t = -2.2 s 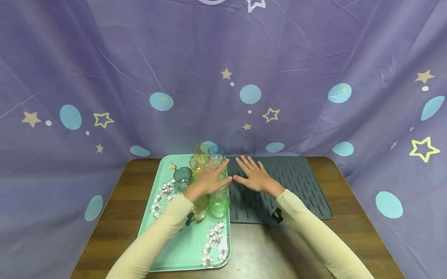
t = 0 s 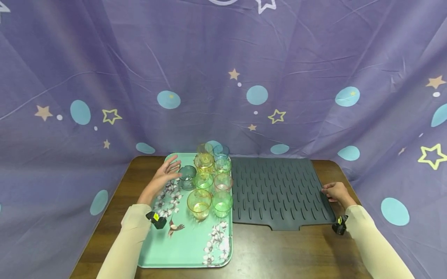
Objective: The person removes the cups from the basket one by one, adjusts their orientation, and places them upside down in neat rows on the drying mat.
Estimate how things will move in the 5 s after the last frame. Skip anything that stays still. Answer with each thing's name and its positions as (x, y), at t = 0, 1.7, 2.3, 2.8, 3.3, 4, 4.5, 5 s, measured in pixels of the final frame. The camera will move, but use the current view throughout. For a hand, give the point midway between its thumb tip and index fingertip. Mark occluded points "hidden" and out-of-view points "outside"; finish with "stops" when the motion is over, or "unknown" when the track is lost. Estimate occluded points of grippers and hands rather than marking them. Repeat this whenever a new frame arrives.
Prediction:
dark gray glass cup: (188, 177) (188, 177) (188, 177) (187, 177) (179, 172) (174, 161) (189, 142) (223, 138)
left hand: (174, 164) (180, 176) (182, 177) (179, 178) (170, 173) (165, 159) (179, 140) (215, 137)

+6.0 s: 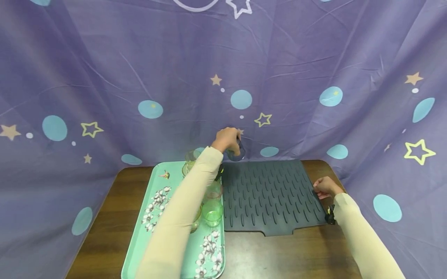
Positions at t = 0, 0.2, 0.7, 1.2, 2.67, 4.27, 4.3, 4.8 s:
dark gray glass cup: (235, 149) (236, 150) (238, 154) hidden hidden (233, 166) stops
left hand: (232, 148) (233, 149) (235, 156) (232, 163) (233, 166) (184, 177) (183, 179) (177, 203)

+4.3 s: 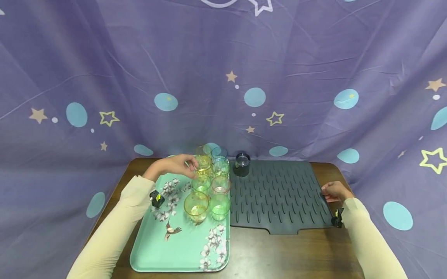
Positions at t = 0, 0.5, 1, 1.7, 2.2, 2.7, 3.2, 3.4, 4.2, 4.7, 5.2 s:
amber glass cup: (197, 207) (197, 207) (197, 207) (198, 207) (197, 207) (188, 203) (184, 177) (182, 165) (233, 145) (251, 155) (251, 164)
left hand: (193, 172) (185, 196) (191, 202) (193, 207) (192, 207) (183, 201) unknown

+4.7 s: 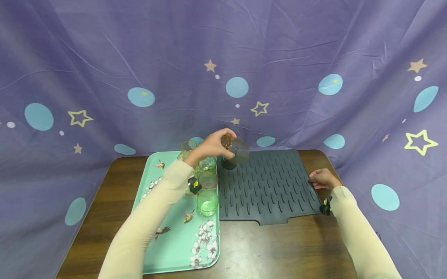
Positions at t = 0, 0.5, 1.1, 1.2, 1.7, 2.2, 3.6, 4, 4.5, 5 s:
amber glass cup: (235, 150) (237, 159) (235, 162) (235, 164) (234, 172) (233, 178) (229, 178) stops
left hand: (230, 147) (235, 158) (234, 160) (235, 161) (234, 169) (232, 175) (230, 170) (227, 172) (224, 168) (208, 188)

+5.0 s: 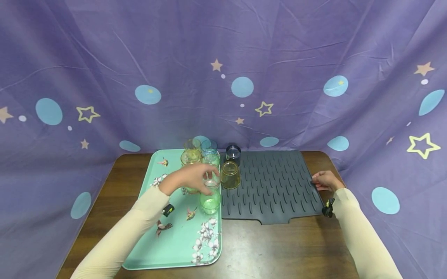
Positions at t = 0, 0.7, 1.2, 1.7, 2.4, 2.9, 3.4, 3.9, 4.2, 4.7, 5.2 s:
light green glass cup: (210, 201) (210, 201) (210, 201) (209, 205) (209, 205) (209, 204) (209, 179) (211, 153) (216, 145) (238, 136) (248, 143)
left hand: (211, 186) (200, 198) (203, 201) (205, 206) (206, 208) (203, 207) (203, 177) (207, 153) (214, 145) (233, 137) (246, 142)

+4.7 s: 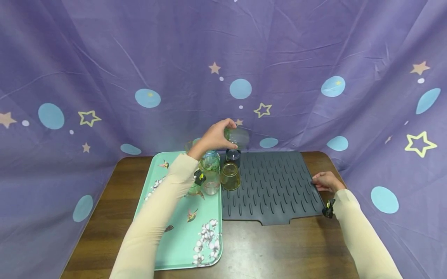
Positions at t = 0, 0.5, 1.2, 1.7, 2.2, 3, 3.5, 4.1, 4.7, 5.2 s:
light green glass cup: (237, 137) (247, 144) (253, 152) (253, 158) hidden hidden hidden (248, 162) stops
left hand: (232, 139) (245, 143) (251, 148) (251, 153) (252, 155) (252, 158) (253, 156) (247, 145) (212, 142) (184, 155)

